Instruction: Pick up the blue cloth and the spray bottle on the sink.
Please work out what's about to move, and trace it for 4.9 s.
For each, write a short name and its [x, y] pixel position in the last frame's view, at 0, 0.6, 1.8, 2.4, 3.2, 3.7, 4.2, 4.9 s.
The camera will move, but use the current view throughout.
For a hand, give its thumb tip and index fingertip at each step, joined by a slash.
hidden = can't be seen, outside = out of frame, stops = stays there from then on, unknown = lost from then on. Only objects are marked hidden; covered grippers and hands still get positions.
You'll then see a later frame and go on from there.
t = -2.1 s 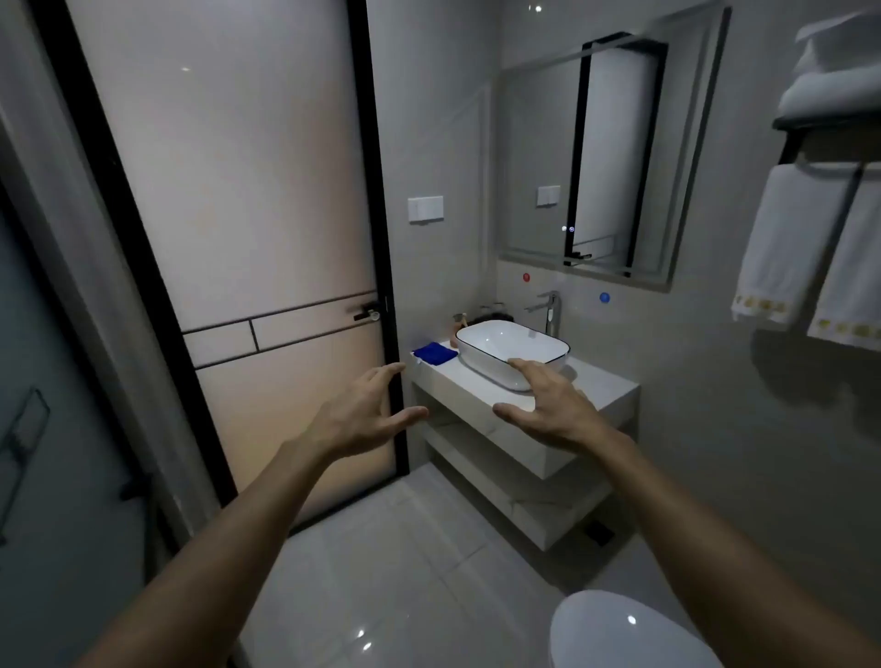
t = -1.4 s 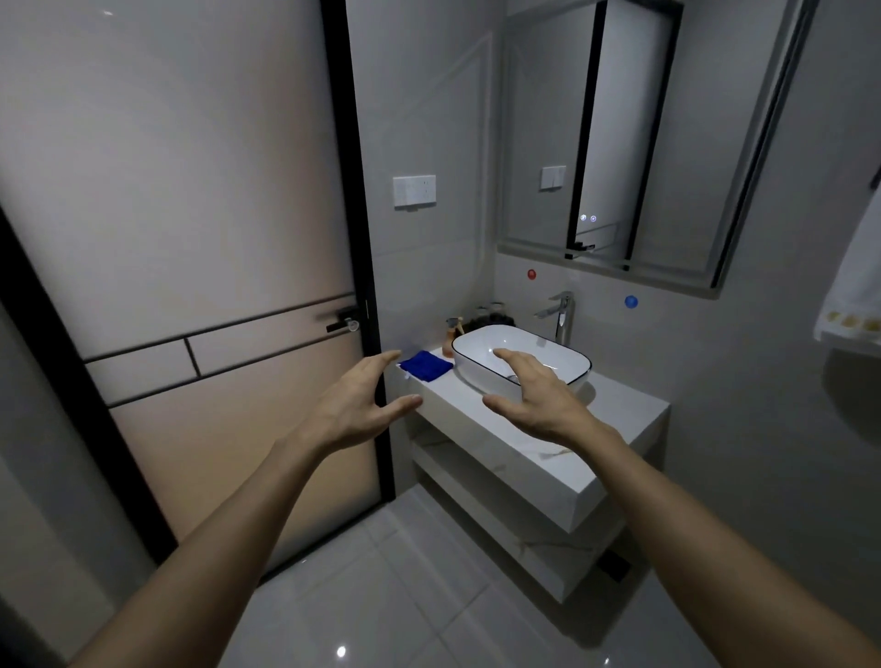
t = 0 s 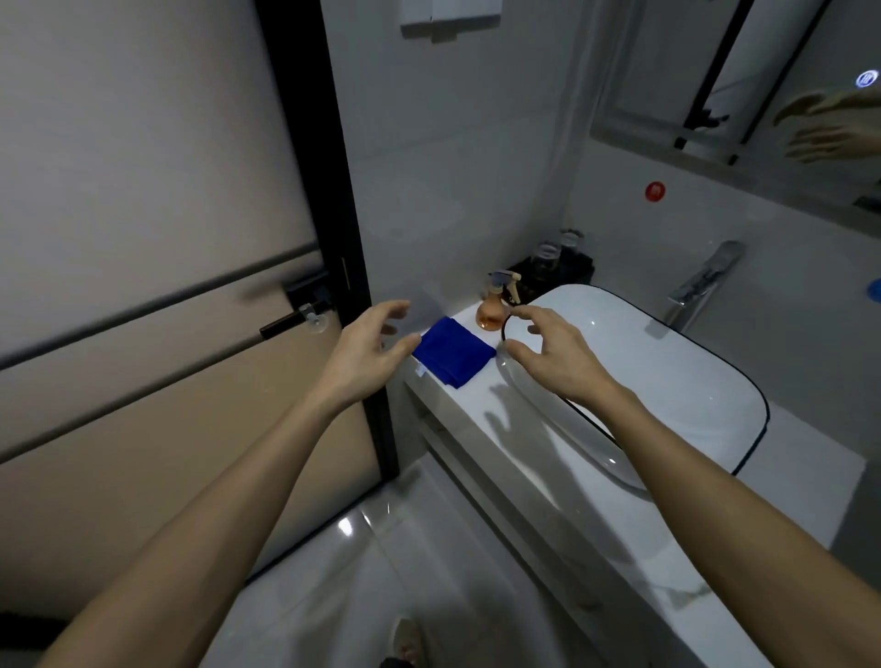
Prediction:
blue cloth: [453, 351] [453, 351] [446, 339] [445, 340] [443, 330] [461, 258] [514, 252] [588, 266]
left hand: [417, 335]/[406, 303] [436, 358]/[436, 349] [454, 361]/[455, 345] [421, 338]/[418, 327] [435, 323]/[434, 322] [448, 249]/[456, 240] [465, 215]/[471, 214] [495, 282]/[490, 278]
right hand: [509, 340]/[508, 312] [491, 348]/[482, 339] [478, 343]/[476, 348] [459, 312]/[456, 316] [468, 296]/[463, 297] [480, 225]/[455, 249] [546, 212]/[508, 234] [618, 242]/[597, 249]

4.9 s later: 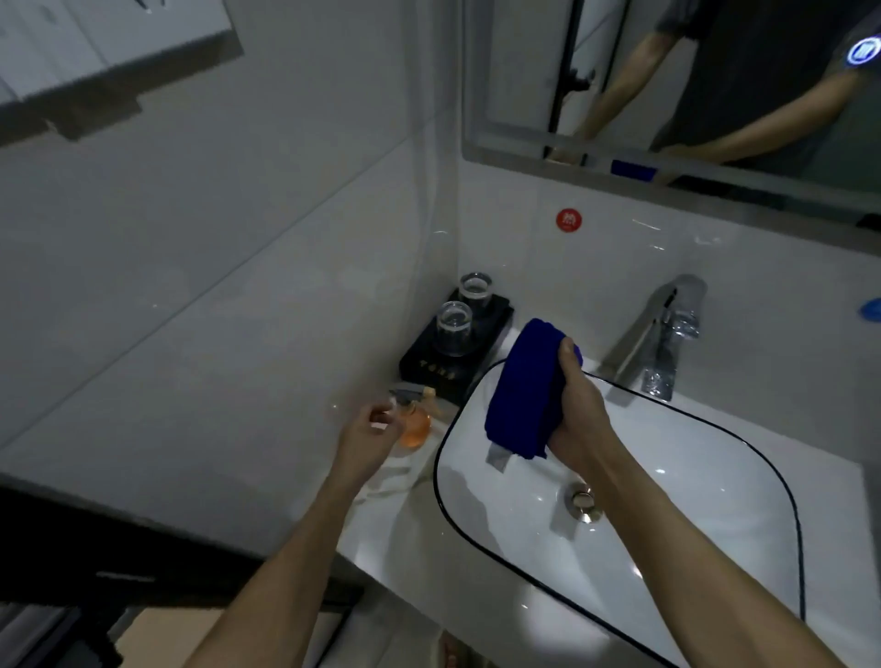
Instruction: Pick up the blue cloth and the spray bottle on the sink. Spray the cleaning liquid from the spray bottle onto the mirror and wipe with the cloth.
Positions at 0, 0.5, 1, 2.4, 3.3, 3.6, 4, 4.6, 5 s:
blue cloth: [527, 388] [541, 400] [554, 353] hidden hidden hidden hidden hidden hidden
orange spray bottle: [413, 419] [412, 417] [420, 345] hidden hidden hidden hidden hidden hidden
left hand: [402, 418]/[393, 407] [414, 407]/[412, 403] [425, 305]/[426, 319] unknown
right hand: [560, 345]/[530, 350] [579, 358]/[546, 366] [586, 326]/[574, 318] unknown

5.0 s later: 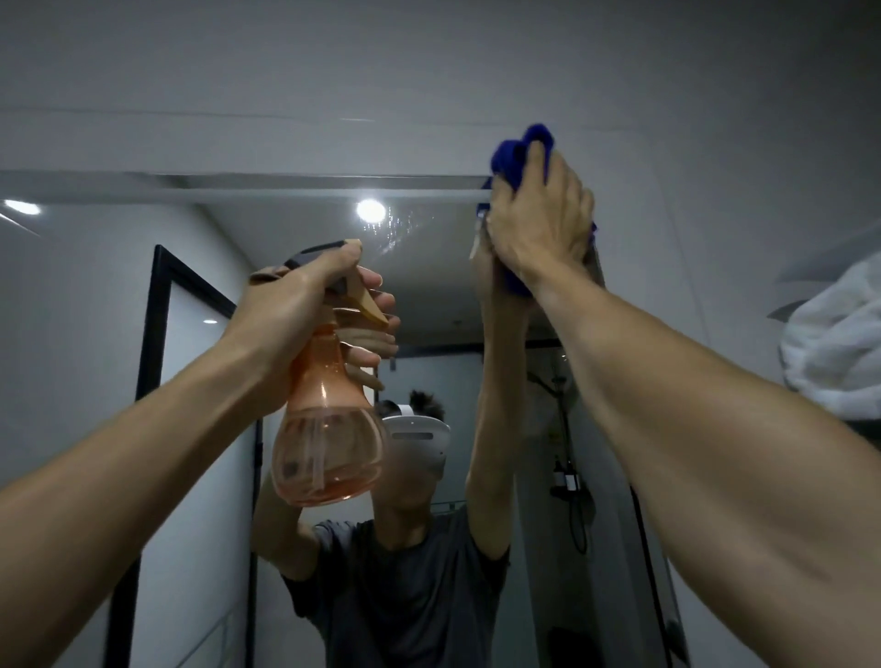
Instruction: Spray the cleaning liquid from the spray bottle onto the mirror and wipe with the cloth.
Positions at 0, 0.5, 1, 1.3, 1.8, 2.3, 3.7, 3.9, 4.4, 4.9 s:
blue cloth: [534, 193] [454, 271] [449, 193] [452, 321] [506, 204] [344, 273] [356, 259] [374, 187] [248, 371] [297, 203]
orange spray bottle: [326, 393] [313, 411] [301, 406] [297, 401] [210, 419] [11, 480] [15, 423] [12, 409] outside outside
left hand: [362, 247]/[385, 278] [347, 271]/[371, 294] [331, 266]/[354, 289] [324, 251]/[347, 282] [238, 260]/[267, 288] [63, 287]/[120, 335] [40, 243]/[99, 295] [24, 232]/[88, 282] outside/[76, 296] outside/[71, 292]
right hand: [504, 177]/[540, 141] [458, 289]/[452, 230] [431, 206]/[448, 154] [457, 348]/[452, 285] [482, 207]/[520, 156] [341, 282]/[360, 221] [342, 260]/[362, 206] [347, 182]/[377, 138] [256, 391]/[232, 335] [278, 214]/[291, 150]

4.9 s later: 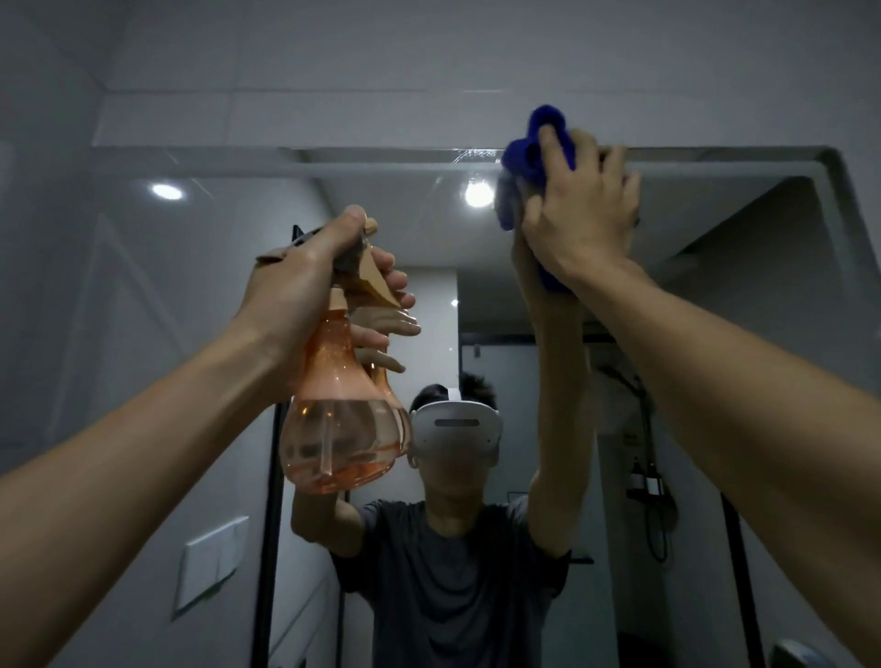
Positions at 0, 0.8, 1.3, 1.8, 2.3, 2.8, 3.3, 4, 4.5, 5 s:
blue cloth: [548, 176] [540, 303] [519, 275] [277, 339] [487, 160] [308, 343] [403, 178] [272, 309] [185, 257] [153, 186]
orange spray bottle: [337, 379] [176, 449] [119, 464] [74, 420] [121, 409] [114, 386] [49, 423] outside outside outside
left hand: [360, 210]/[395, 257] [231, 243]/[274, 305] [179, 273]/[218, 329] [92, 222]/[162, 269] [141, 233]/[200, 282] [112, 200]/[179, 248] [85, 229]/[150, 280] outside outside outside
right hand: [530, 187]/[550, 121] [526, 325]/[551, 262] [505, 292]/[540, 238] [270, 368]/[255, 297] [468, 162]/[498, 117] [318, 369]/[288, 305] [374, 194]/[405, 131] [264, 349]/[257, 274] [158, 292]/[169, 217] [140, 211]/[133, 139]

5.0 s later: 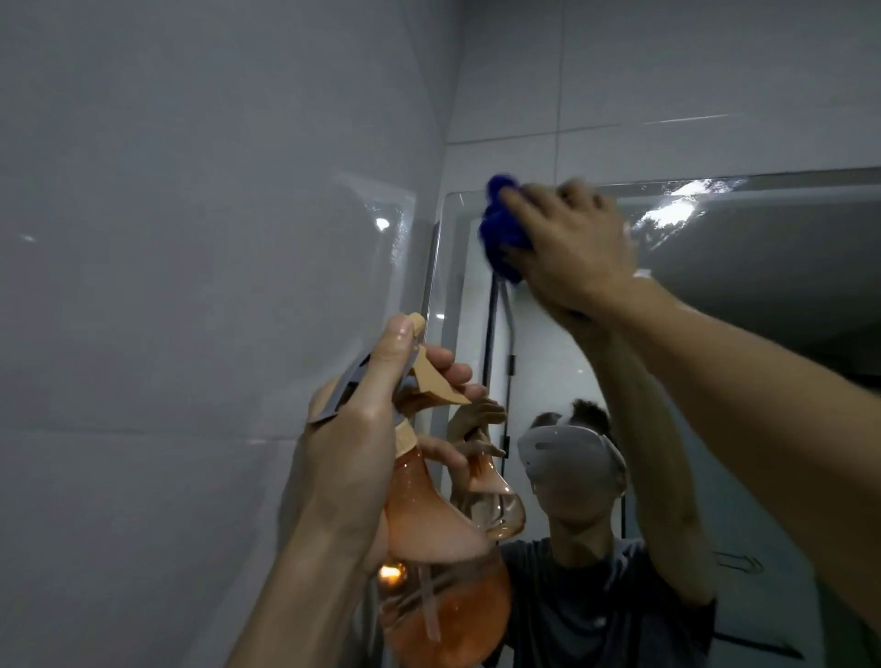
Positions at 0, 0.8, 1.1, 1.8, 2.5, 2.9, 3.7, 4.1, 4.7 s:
blue cloth: [520, 227] [614, 212] [653, 206] [648, 354] outside outside outside outside outside
orange spray bottle: [429, 523] [464, 501] [539, 475] [593, 594] outside hidden hidden outside outside
left hand: [411, 312]/[472, 365] [428, 305]/[479, 331] [512, 292]/[556, 327] [587, 389]/[614, 429] outside outside outside outside outside
right hand: [506, 249]/[512, 187] [467, 358]/[438, 309] [645, 229]/[655, 162] [646, 386]/[636, 315] outside outside outside outside outside

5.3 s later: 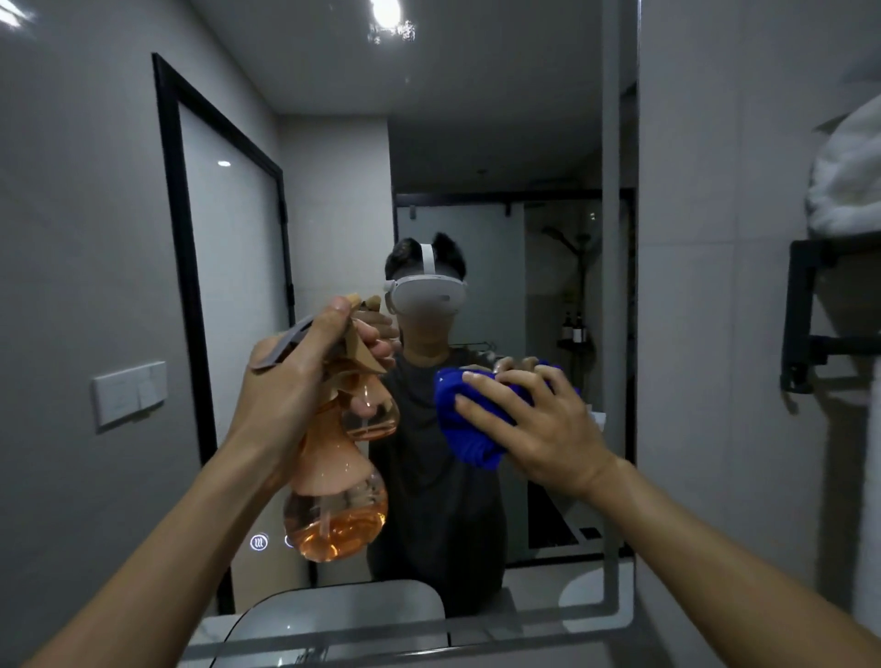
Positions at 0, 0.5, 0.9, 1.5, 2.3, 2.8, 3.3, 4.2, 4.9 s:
blue cloth: [485, 413] [526, 235] [517, 281] [387, 239] [400, 197] [413, 324] [343, 276] [317, 297] [167, 427]
orange spray bottle: [333, 455] [268, 478] [192, 510] [141, 451] [124, 442] [133, 454] [40, 471] outside outside
left hand: [344, 305]/[373, 335] [283, 321]/[316, 354] [223, 352]/[257, 389] [159, 295]/[201, 329] [130, 286]/[184, 317] [143, 300]/[192, 331] [58, 313]/[116, 343] [6, 355]/[62, 383] outside/[6, 367]
right hand: [493, 412]/[459, 387] [531, 281]/[543, 203] [521, 325]/[537, 248] [359, 272]/[397, 207] [395, 235]/[414, 166] [422, 344]/[401, 284] [347, 309]/[339, 240] [323, 330]/[316, 260] [166, 431]/[142, 399]

